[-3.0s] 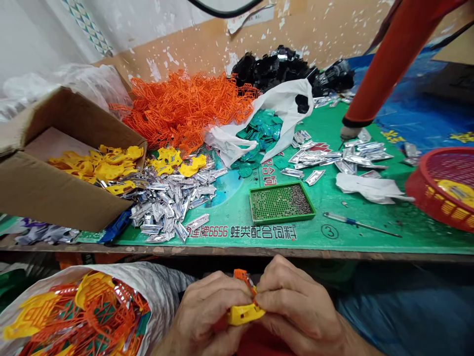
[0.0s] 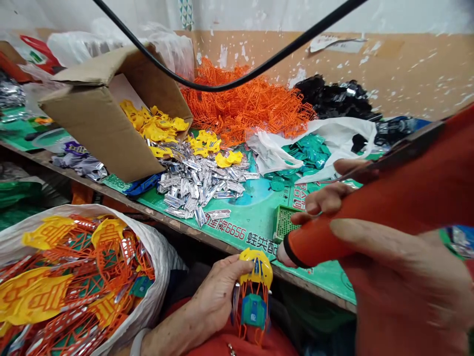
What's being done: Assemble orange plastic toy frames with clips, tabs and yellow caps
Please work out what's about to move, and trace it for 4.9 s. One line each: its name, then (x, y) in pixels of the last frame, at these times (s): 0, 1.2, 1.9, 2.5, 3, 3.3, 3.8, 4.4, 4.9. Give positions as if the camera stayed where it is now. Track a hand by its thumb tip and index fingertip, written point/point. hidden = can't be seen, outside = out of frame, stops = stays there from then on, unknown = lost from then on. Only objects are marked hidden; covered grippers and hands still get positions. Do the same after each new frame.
orange toy frame with yellow cap and teal canopy: (253, 297) (255, 302) (257, 302) (257, 275) (243, 264) (243, 261) (241, 304) (250, 282) (254, 279)
orange electric screwdriver: (393, 203) (370, 218) (377, 221) (461, 244) (458, 268) (459, 266) (438, 256) (418, 259) hidden
left hand: (258, 265)/(262, 259) (261, 262)/(263, 263) (260, 261)/(262, 256) (263, 271)/(266, 273) (257, 300)/(276, 293) (255, 296)/(275, 291) (245, 248)/(256, 259) (254, 314)/(273, 323) (253, 297)/(268, 301)
right hand: (336, 217)/(345, 169) (294, 224)/(306, 213) (279, 230)/(304, 205) (349, 240)/(377, 212) (431, 259)/(470, 218) (428, 255)/(463, 207) (414, 239)/(432, 192) (409, 248)/(438, 206) unknown

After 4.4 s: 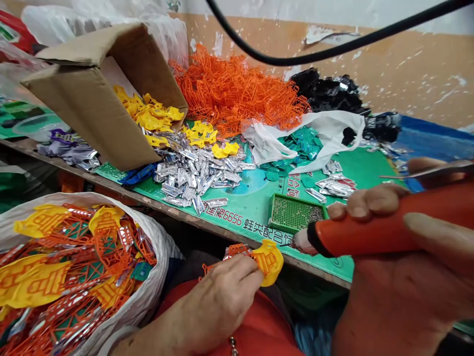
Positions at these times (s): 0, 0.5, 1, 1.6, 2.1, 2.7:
orange toy frame with yellow cap and teal canopy: (248, 261) (251, 258) (248, 276) stops
orange electric screwdriver: (393, 225) hidden hidden (369, 213) (375, 210) (376, 223)
left hand: (252, 287)/(269, 294) (251, 273)/(264, 276) (258, 259)/(257, 249) (255, 256)/(256, 248) (258, 256)/(255, 252) (262, 254)/(255, 257)

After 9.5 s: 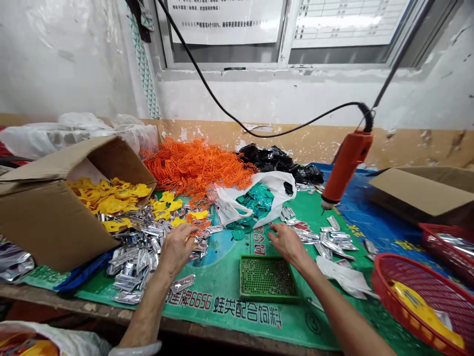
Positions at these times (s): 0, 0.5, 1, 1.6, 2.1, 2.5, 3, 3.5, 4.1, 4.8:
orange lattice toy frame: (196, 227) (213, 254) (214, 276) (215, 280) (214, 281) (213, 284) (212, 283) (210, 283) (211, 287) (209, 287)
teal plastic canopy piece: hidden hidden (226, 267) (230, 277) (232, 275) (226, 280) (225, 280) (223, 282) (223, 288) (223, 287)
yellow cap with blue stripes: (211, 242) (230, 257) stops
left hand: (197, 237)/(202, 233) (194, 245)/(192, 246) (209, 257)/(211, 256) (212, 261)/(216, 258) (216, 268)/(218, 259) (215, 269)/(217, 259) (216, 270)/(218, 261) (216, 271)/(218, 263) (213, 275)/(216, 264) (220, 278)/(221, 264)
right hand: (269, 235)/(270, 232) (264, 231)/(262, 227) (230, 262)/(224, 258) (231, 284)/(222, 267) (229, 282)/(228, 264) (224, 288)/(221, 268) (222, 286)/(219, 268) (221, 290)/(220, 271) (219, 296)/(218, 275) (221, 293)/(222, 275)

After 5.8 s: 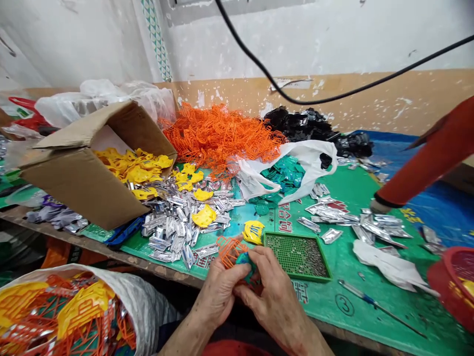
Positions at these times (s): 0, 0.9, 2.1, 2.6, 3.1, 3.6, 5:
orange electric screwdriver: (428, 158) (371, 152) (362, 204) (343, 204) (336, 204) (335, 205) (339, 227)
orange lattice toy frame: (236, 257) (248, 280) (252, 280) stops
teal plastic canopy piece: (246, 263) (250, 274) (254, 275) (254, 275) (255, 275) (255, 274) (253, 271)
left hand: (254, 263)/(246, 238) (255, 276)/(251, 248) (259, 276)/(254, 252) (259, 276)/(255, 251) (261, 276)/(255, 252) (261, 274)/(255, 251) (264, 276)/(258, 262)
right hand: (244, 279)/(243, 256) (327, 169)/(338, 151) (306, 215)/(315, 208) (297, 213)/(304, 209) (293, 215)/(301, 208) (291, 216)/(300, 202) (287, 245)/(303, 201)

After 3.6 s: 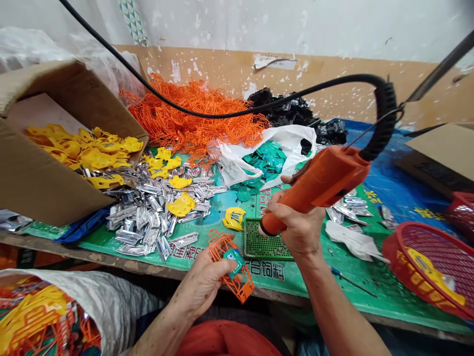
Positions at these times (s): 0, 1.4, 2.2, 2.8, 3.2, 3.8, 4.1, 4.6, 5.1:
orange electric screwdriver: (314, 188) (319, 210) (333, 220) (343, 186) (327, 187) (320, 191) (321, 192) (362, 187) (348, 212)
left hand: (240, 260)/(235, 238) (242, 262)/(237, 249) (247, 271)/(243, 244) (239, 271)/(234, 241) (237, 265)/(232, 238) (238, 264)/(231, 237) (238, 264)/(232, 238) (237, 262)/(230, 236) (231, 261)/(226, 235)
right hand: (270, 201)/(280, 186) (263, 232)/(282, 184) (259, 244)/(274, 198) (286, 201)/(298, 193) (278, 202)/(286, 195) (272, 203)/(281, 196) (271, 205)/(282, 192) (295, 205)/(310, 176) (281, 228)/(297, 188)

